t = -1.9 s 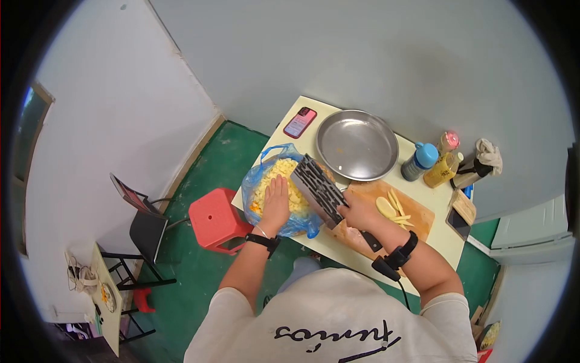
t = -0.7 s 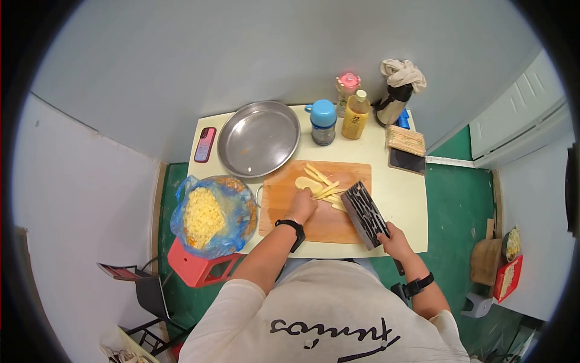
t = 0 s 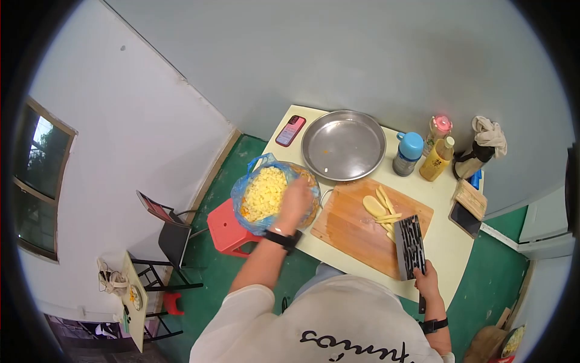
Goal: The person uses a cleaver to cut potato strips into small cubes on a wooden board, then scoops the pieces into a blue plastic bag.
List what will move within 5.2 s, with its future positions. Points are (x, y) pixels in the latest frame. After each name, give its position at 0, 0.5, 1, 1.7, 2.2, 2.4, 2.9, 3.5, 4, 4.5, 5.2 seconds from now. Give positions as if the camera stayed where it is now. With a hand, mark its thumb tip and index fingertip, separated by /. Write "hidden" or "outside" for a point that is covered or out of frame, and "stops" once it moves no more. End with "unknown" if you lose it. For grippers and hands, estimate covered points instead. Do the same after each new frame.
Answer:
black patterned cleaver: (411, 248) (411, 254) (419, 278) (388, 244) (380, 230) (377, 227) (374, 230) (373, 230) (372, 231) (367, 231) (364, 230)
small bunch of potato strips: (383, 200) (383, 200) (374, 211) (360, 226) (361, 225) (360, 225) (359, 227) stops
left hand: (307, 191)/(307, 190) (344, 196)/(348, 195) (387, 210)/(389, 206) (352, 237)/(354, 232) (353, 236)/(355, 229) (352, 236)/(355, 228) (350, 237)/(352, 231) stops
right hand: (415, 269)/(418, 268) (412, 276)/(416, 275) (415, 298)/(418, 299) (400, 266)/(404, 264) (398, 254)/(397, 248) (396, 251)/(395, 246) (395, 253)/(394, 248) (395, 254)/(394, 247) (395, 255)/(393, 248) (389, 252)/(389, 247) (385, 253)/(384, 249)

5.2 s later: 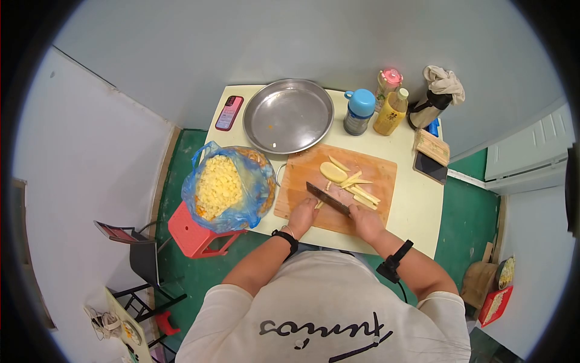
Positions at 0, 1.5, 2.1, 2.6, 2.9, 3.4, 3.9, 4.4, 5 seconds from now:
black patterned cleaver: (330, 200) (334, 203) (345, 194) (353, 202) (337, 207) (271, 177) (230, 180) (230, 199) (345, 213)
small bunch of potato strips: (321, 201) (321, 199) (322, 199) (324, 197) (322, 196) (252, 172) hidden hidden hidden
left hand: (317, 212)/(316, 204) (311, 208)/(310, 206) (313, 205)/(315, 197) (317, 204)/(320, 186) (319, 202)/(320, 185) (247, 180)/(248, 156) (216, 201)/(212, 179) (204, 200)/(214, 183) (288, 188)/(294, 178)
right hand: (357, 218)/(355, 214) (361, 221)/(360, 216) (367, 219)/(364, 213) (363, 219)/(364, 212) (343, 225)/(343, 222) (283, 200)/(287, 197) (245, 195)/(251, 192) (260, 207)/(251, 200) (369, 235)/(366, 228)

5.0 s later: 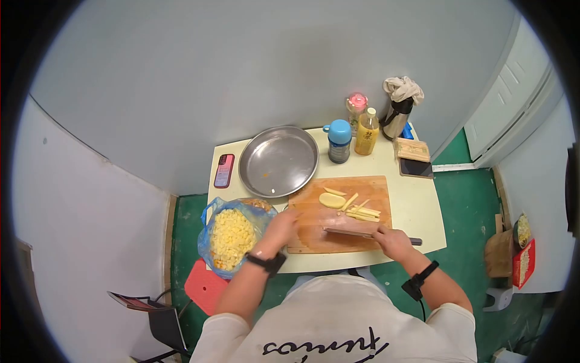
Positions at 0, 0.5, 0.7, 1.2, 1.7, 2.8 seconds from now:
black patterned cleaver: (352, 231) (373, 230) (373, 229) (371, 228) (352, 217) (328, 223)
oval potato slice: (332, 200) (335, 202) (333, 203) (319, 210) (333, 228) (335, 226)
left hand: (296, 221)/(299, 212) (333, 212)/(332, 196) (332, 213)/(329, 197) (316, 212)/(312, 208) (327, 230)/(325, 221) (330, 236)/(330, 236)
right hand: (379, 242)/(374, 237) (394, 242)/(393, 237) (394, 239)/(394, 234) (392, 236)/(391, 232) (376, 227)/(376, 224) (356, 232)/(354, 227)

